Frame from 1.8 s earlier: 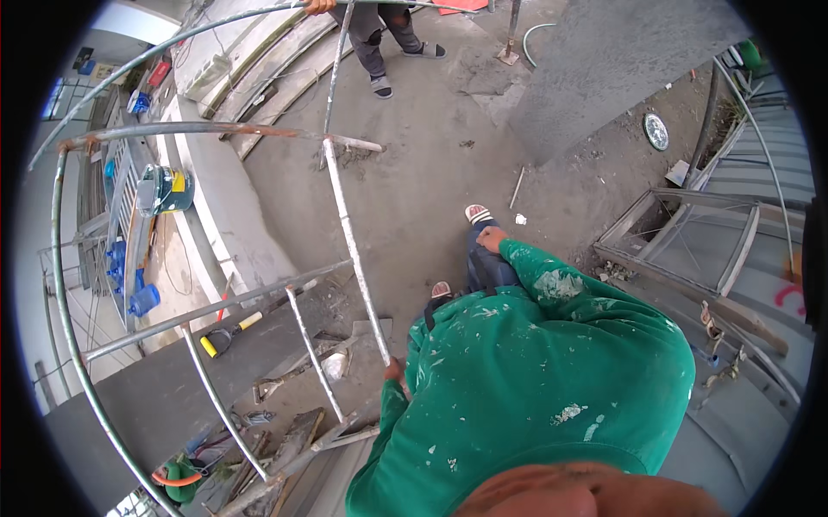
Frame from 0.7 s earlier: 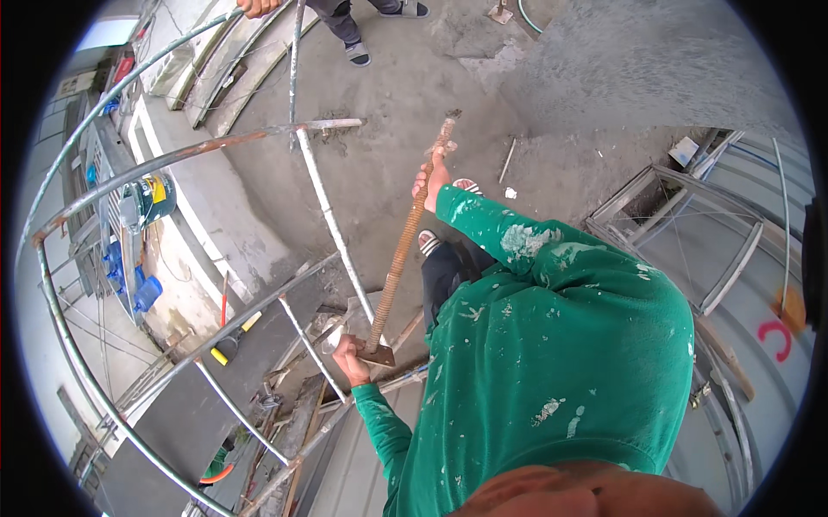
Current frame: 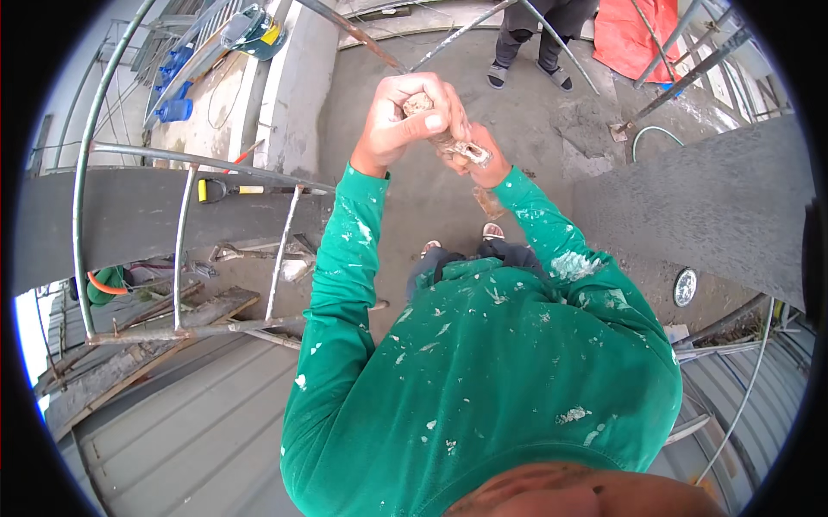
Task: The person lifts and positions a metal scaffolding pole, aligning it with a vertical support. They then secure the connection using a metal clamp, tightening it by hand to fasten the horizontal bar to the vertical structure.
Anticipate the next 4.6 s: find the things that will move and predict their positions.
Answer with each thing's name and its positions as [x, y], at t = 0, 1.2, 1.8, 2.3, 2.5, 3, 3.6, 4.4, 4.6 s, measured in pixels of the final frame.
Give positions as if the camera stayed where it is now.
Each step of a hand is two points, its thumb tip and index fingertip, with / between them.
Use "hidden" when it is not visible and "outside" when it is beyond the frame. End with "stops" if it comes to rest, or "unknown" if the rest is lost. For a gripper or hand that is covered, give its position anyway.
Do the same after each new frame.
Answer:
metal scaffolding frame: [226, 165] [226, 165] [226, 165] [226, 165] [226, 165] [226, 165] [226, 165] [246, 171] [239, 172]
rusty threaded screw jack with base plate: [462, 159] [312, 225] [290, 207] [299, 227] [304, 228] [315, 226] [316, 231] [495, 261] [508, 279]
left hand: [446, 117]/[432, 124] [289, 205]/[286, 226] [290, 212]/[289, 229] [293, 212]/[292, 229] [295, 212]/[294, 229] [299, 212]/[294, 230] [287, 226]/[297, 224] [332, 305]/[330, 306] [327, 316]/[324, 320]
right hand: [448, 147]/[432, 148] [323, 261]/[326, 256] [309, 233]/[292, 215] [308, 236]/[300, 220] [325, 257]/[322, 241] [325, 271]/[329, 263] [317, 243]/[323, 233] [497, 259]/[504, 268] [519, 281]/[519, 290]

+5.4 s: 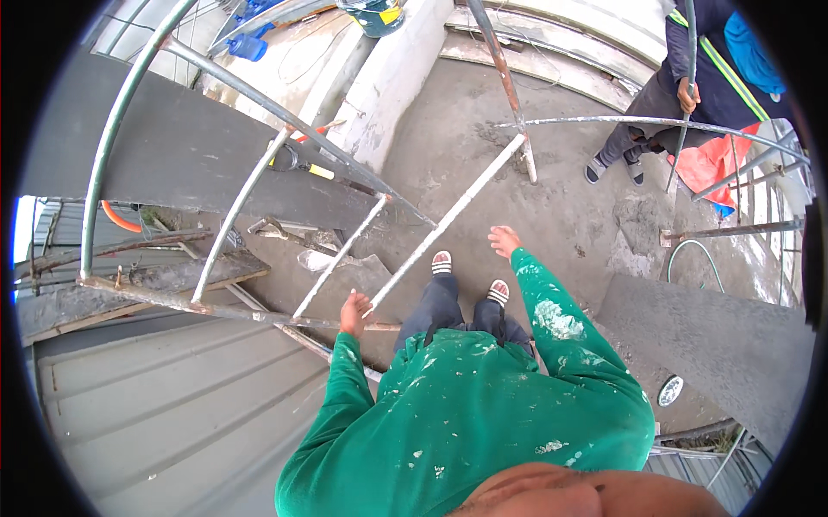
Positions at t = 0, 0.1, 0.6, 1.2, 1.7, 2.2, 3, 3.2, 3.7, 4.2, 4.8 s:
metal scaffolding frame: [304, 129] [305, 140] [301, 127] [310, 138] [324, 208] [355, 226] [539, 381] [591, 376] [619, 360] [501, 173] outside
left hand: [352, 292]/[364, 296] [334, 286]/[349, 287] [313, 283]/[321, 279] [330, 297]/[329, 302] [311, 316]/[309, 323] [311, 309]/[311, 318] [407, 276]/[403, 289] [436, 259]/[430, 272] [465, 198]/[456, 210] [447, 94]/[439, 104] [461, 8]/[455, 12]
right hand: [489, 230]/[489, 231] [445, 197]/[444, 197] [289, 128]/[298, 148] [307, 151]/[326, 167] [314, 229]/[334, 234] [374, 384]/[372, 342] outside/[578, 488] outside/[628, 490] unknown

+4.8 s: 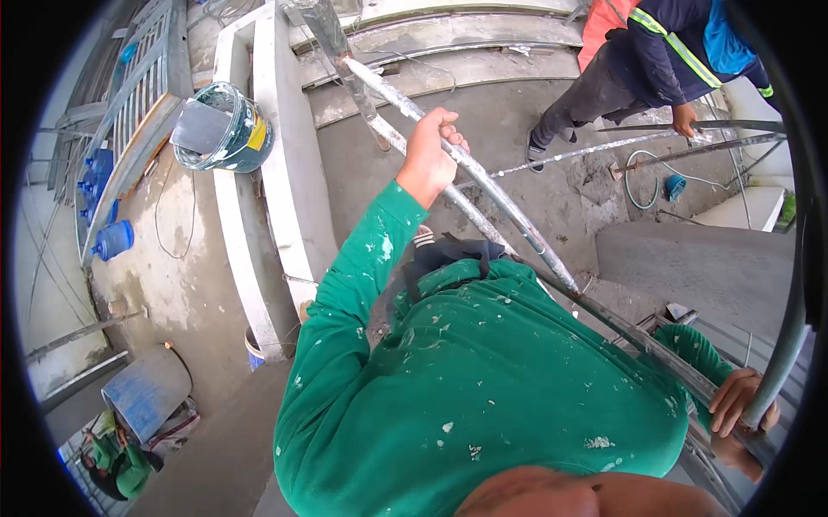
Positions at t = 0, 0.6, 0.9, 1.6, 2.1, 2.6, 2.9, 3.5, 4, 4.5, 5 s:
metal scaffolding frame: [647, 343] outside outside [344, 20] [368, 15] outside outside outside outside [392, 17] outside
left hand: [449, 114]/[439, 124] outside/[335, 2] outside outside outside [345, 27]/[349, 19] [344, 45]/[350, 33] [349, 30]/[355, 24] [349, 47]/[352, 40] [348, 51]/[353, 41] [326, 41]/[348, 28]

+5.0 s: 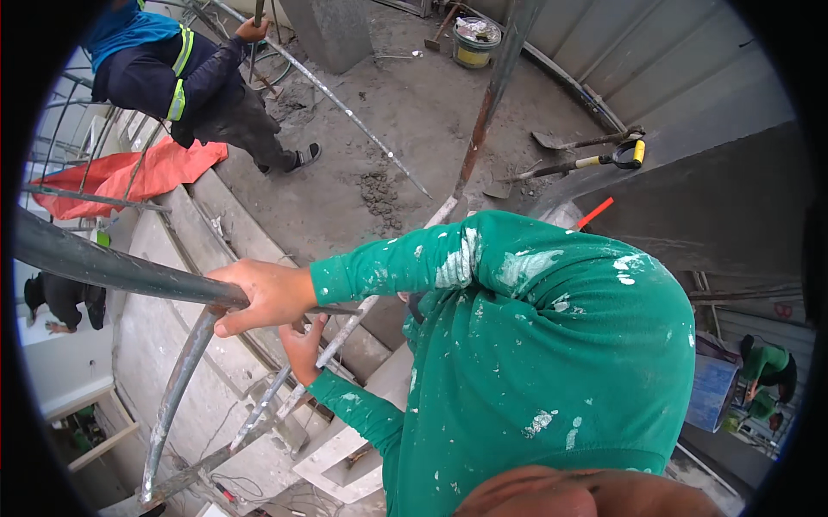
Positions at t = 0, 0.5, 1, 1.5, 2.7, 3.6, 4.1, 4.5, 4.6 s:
metal scaffolding frame: [226, 295] [259, 314] [336, 213] [431, 99] [551, 187] [602, 218] [591, 226] [590, 246] [577, 242]
left hand: [317, 314]/[294, 300] [292, 286]/[295, 301] [275, 302]/[284, 314] [342, 247]/[319, 283] [563, 171]/[571, 177] [597, 198]/[600, 198] [579, 193]/[585, 199] [570, 200]/[576, 212] [565, 197]/[571, 209]
right hand: [226, 337]/[213, 311] outside outside outside unknown

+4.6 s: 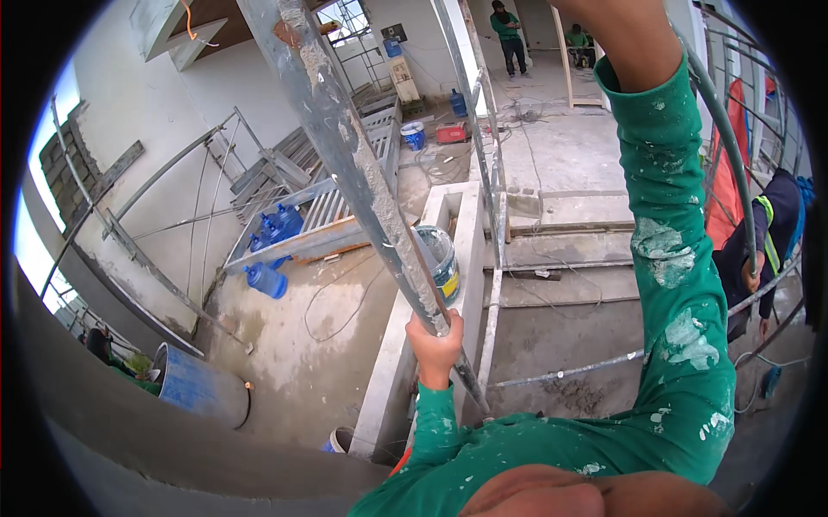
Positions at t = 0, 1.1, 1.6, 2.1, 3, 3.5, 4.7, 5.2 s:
metal scaffolding frame: [433, 278] [415, 277] [401, 280] [398, 287] [389, 307] [399, 301] [389, 294] [408, 327]
metal scaffolding cross brace: hidden [672, 170] [665, 158] [659, 161] [717, 226] [695, 191] [658, 168] [676, 185]
left hand: [452, 313]/[444, 313] [436, 301]/[430, 304] [423, 301]/[418, 307] [420, 306]/[416, 313] [426, 307]/[419, 309] [429, 316]/[421, 321] stops

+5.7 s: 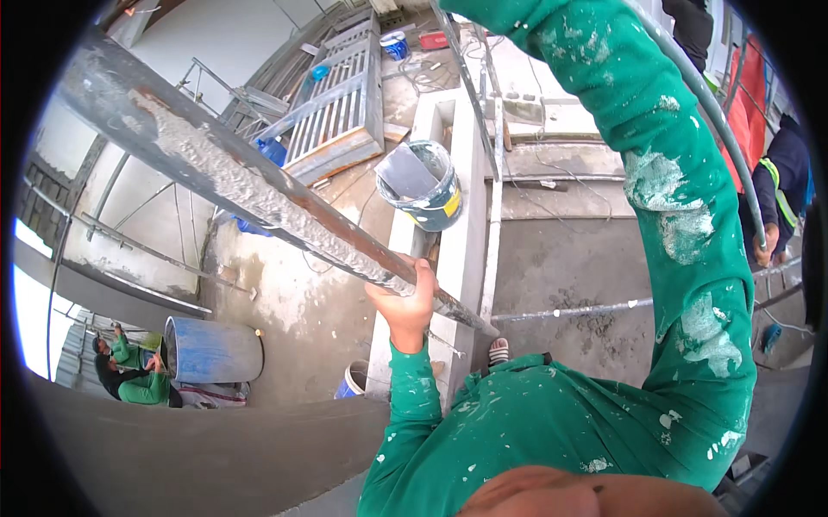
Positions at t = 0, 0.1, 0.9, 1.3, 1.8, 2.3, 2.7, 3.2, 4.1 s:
metal scaffolding frame: [382, 258] [366, 242] [367, 240] [374, 245] [375, 249] [379, 243] [371, 253] [392, 269] [393, 268]
metal scaffolding cross brace: [724, 136] [721, 107] [722, 119] [726, 127] [729, 137] [746, 169] [730, 174] [749, 207] [658, 371]
left hand: [422, 262]/[410, 260] [416, 258]/[412, 262] [427, 264]/[426, 271] [429, 265]/[427, 273] [427, 267]/[426, 274] [427, 262]/[426, 270] [422, 267]/[422, 276] [427, 260]/[426, 266] [425, 262]/[422, 267]

